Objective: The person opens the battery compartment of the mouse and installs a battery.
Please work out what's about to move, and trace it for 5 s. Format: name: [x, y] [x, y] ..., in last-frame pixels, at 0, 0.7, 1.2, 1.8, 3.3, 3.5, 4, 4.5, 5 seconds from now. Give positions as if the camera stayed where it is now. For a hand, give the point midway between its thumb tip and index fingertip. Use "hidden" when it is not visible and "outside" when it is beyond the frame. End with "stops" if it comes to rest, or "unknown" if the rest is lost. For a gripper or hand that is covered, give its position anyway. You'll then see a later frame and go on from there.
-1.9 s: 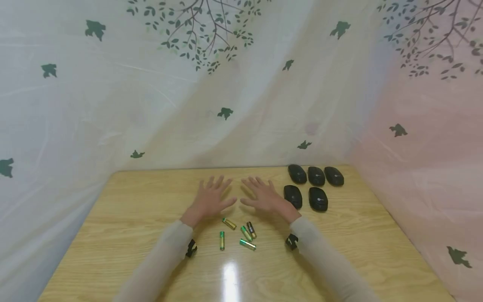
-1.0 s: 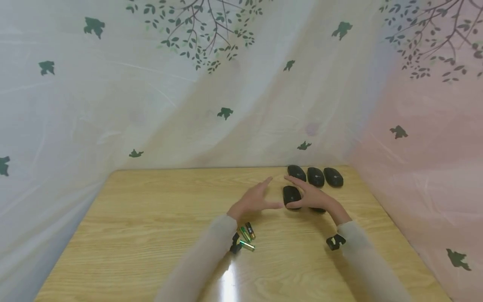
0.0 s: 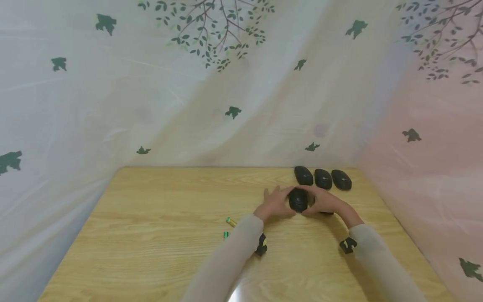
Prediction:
black wireless mouse: [298, 200] [279, 186] [256, 178] [243, 174] [243, 182] [244, 181] [244, 180] [243, 181] [242, 186]
left hand: [296, 199] [277, 186] [253, 179] [241, 174] [242, 171] [243, 171] [244, 172] [244, 173] [243, 177]
right hand: [300, 200] [281, 186] [258, 179] [245, 174] [246, 168] [246, 168] [247, 168] stops

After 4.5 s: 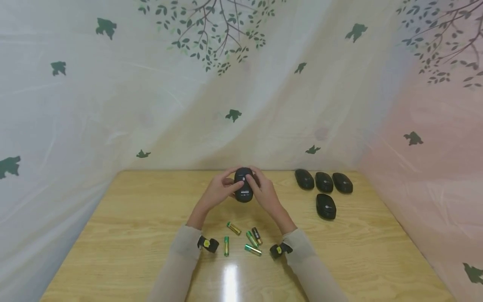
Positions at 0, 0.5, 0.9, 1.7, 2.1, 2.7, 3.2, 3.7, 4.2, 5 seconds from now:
black wireless mouse: [244, 185] [242, 191] [239, 189] [235, 185] [235, 185] [236, 186] [236, 186] [235, 186] stops
black battery cover: hidden [249, 171] [257, 170] [264, 191] [262, 195] stops
left hand: [244, 176] [243, 180] [241, 179] [236, 175] [236, 175] [237, 176] [237, 176] [236, 175] [235, 176] [233, 172]
right hand: [247, 172] [250, 172] [257, 173] [266, 192] [263, 195] [263, 195] [263, 195] [253, 198] [249, 242] [249, 253]

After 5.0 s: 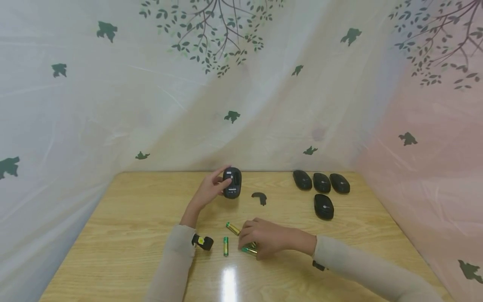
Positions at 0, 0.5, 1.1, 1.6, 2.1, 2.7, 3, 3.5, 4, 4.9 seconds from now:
green and gold AA battery: [250, 251] [249, 250] [243, 219] [242, 190] [242, 179] [246, 176] [244, 176] [240, 178] stops
right hand: [249, 253] [248, 253] [241, 220] [241, 191] [241, 177] [245, 175] [245, 175] [241, 178] [238, 181] [241, 180]

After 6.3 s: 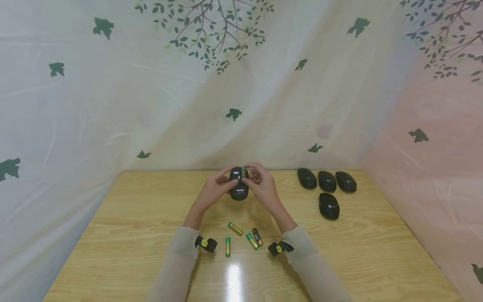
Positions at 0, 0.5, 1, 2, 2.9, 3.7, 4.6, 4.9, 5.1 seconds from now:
right hand: [244, 173] [242, 174] [245, 171] [246, 174] [253, 173] [266, 194] [260, 197] stops

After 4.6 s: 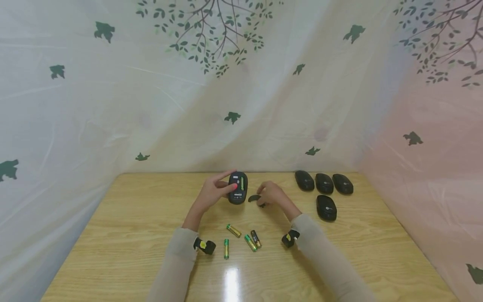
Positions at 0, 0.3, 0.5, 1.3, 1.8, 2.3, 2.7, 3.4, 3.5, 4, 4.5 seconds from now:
black battery cover: [255, 198] [256, 198] [256, 197] [257, 195] [256, 174] [249, 172] [246, 174] [246, 173] [246, 173] [244, 177] [243, 178]
right hand: [259, 199] [258, 199] [258, 198] [260, 195] [259, 176] [252, 176] [249, 177] [247, 174] [247, 174] [246, 177] [244, 178]

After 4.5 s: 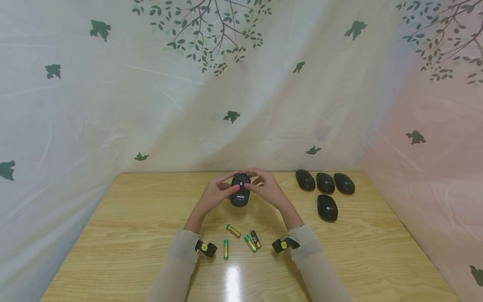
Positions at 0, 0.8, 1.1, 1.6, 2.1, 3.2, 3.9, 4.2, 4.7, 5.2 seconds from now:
black wireless mouse: [240, 190] [240, 188] [241, 189] [241, 188] [241, 189] [242, 183] [242, 181] [242, 183] [250, 186] [265, 188]
left hand: [240, 179] [239, 178] [240, 178] [240, 178] [240, 179] [239, 183] [240, 183] [242, 184] [250, 185] [264, 188]
right hand: [244, 178] [246, 176] [245, 177] [245, 177] [245, 178] [248, 182] [249, 182] [248, 184] [253, 186] [268, 189]

